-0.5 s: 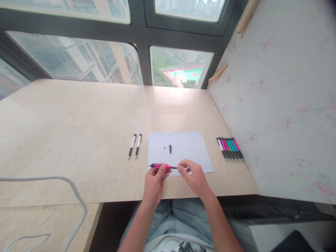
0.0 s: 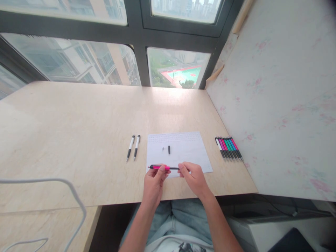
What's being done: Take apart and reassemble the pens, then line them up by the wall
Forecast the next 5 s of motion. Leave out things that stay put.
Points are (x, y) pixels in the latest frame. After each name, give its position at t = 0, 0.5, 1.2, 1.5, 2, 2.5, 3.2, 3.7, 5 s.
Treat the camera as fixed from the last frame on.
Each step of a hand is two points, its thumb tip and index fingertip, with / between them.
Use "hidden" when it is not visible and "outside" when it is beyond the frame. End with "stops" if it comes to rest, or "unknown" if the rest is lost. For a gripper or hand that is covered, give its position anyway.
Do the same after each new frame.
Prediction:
black pen front tube: (175, 169) (175, 168) (176, 167) (177, 167) (176, 168) (176, 168) (183, 167) (182, 154) (173, 151)
right hand: (180, 166)/(179, 175) (179, 167)/(178, 172) (180, 167)/(179, 170) (181, 165)/(180, 170) (182, 168)/(181, 172) (180, 168)/(180, 170) (188, 168)/(186, 167) (185, 156)/(183, 155) (189, 163)/(187, 163)

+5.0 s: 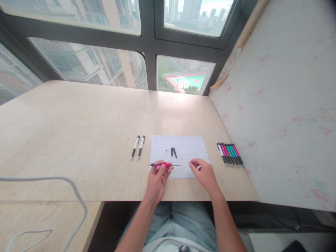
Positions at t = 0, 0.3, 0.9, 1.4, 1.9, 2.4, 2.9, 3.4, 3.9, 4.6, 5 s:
thin ink refill: (176, 165) (177, 166) (181, 173) (181, 154) stops
right hand: (191, 165)/(189, 166) (182, 152)/(180, 150) (188, 175)/(186, 178) (187, 160)/(185, 160) (176, 167)/(173, 168) (179, 166)/(175, 168) (192, 156)/(185, 155) (186, 153)/(180, 150) (184, 161)/(182, 160) (183, 153)/(180, 150) (181, 150)/(178, 149)

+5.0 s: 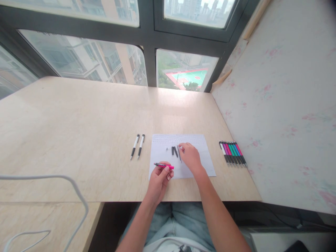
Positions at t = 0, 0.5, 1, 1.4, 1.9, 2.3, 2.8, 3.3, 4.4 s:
pink pen barrel with black clicker: (164, 166) (165, 166) (167, 167) (169, 167) (167, 165) (167, 166) (172, 166) (184, 159) (187, 152)
left hand: (169, 167)/(169, 166) (169, 167)/(169, 166) (174, 169)/(173, 168) (173, 170)/(172, 169) (168, 166)/(160, 156) (169, 167)/(161, 158) (170, 168)/(167, 159) (172, 171)/(172, 164) (177, 177)/(179, 175)
right hand: (182, 150)/(179, 148) (186, 155)/(182, 151) (178, 166)/(174, 170) (177, 167)/(174, 170) (174, 170)/(172, 168) (173, 171)/(171, 170) (175, 175)/(173, 168) (186, 165)/(185, 165) (194, 173)/(191, 175)

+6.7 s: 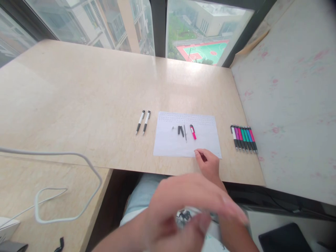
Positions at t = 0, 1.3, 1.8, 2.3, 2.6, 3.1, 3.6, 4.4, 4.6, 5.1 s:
pink pen barrel with black clicker: (193, 132) (172, 145) (171, 146) (171, 146) (171, 146) (171, 148) (172, 149) (169, 144) stops
right hand: (198, 153)/(195, 154) (189, 146)/(186, 144) (188, 134)/(186, 132) (189, 138)/(187, 139) (186, 152)/(183, 152) (186, 152)/(183, 154) (183, 152)/(180, 153) (188, 146)/(185, 146) (188, 144)/(187, 142) (190, 140)/(189, 142)

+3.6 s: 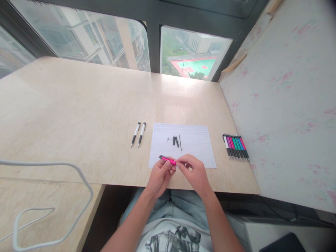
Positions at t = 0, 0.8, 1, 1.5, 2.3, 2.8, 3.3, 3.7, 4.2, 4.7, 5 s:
pink pen barrel with black clicker: (168, 160) (165, 156) (163, 154) (163, 156) (163, 155) (167, 159) (166, 159) (165, 158) (161, 155) (163, 156) (163, 156)
thin ink refill: (181, 143) (181, 143) (181, 143) (180, 143) (188, 161) (185, 163) (181, 162) (179, 163) (175, 157) (177, 159) (177, 160)
left hand: (170, 161)/(173, 160) (166, 158)/(167, 157) (164, 156)/(165, 154) (166, 158)/(167, 155) (166, 159)/(167, 155) (171, 161)/(172, 158) (171, 161)/(172, 158) (171, 161)/(171, 158) (164, 157)/(164, 154) (167, 158)/(167, 155) (167, 158)/(168, 156)
right hand: (179, 164)/(175, 164) (183, 157)/(180, 157) (183, 154)/(182, 153) (186, 151)/(185, 152) (200, 165)/(197, 165) (195, 165)/(192, 165) (190, 163)/(190, 170) (186, 162)/(190, 173) (190, 154)/(183, 157) (182, 147)/(178, 140) (180, 147)/(177, 141)

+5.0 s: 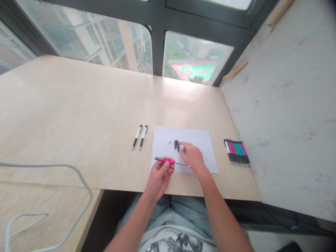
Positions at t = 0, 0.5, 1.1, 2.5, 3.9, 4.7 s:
black pen front tube: (178, 146) (178, 146) (178, 146) (178, 146) (180, 145) (200, 166)
right hand: (182, 151)/(178, 145) (189, 154)/(186, 150) (198, 164)/(197, 163) (190, 166)/(187, 165) (184, 150)/(182, 143) (204, 168)/(202, 166)

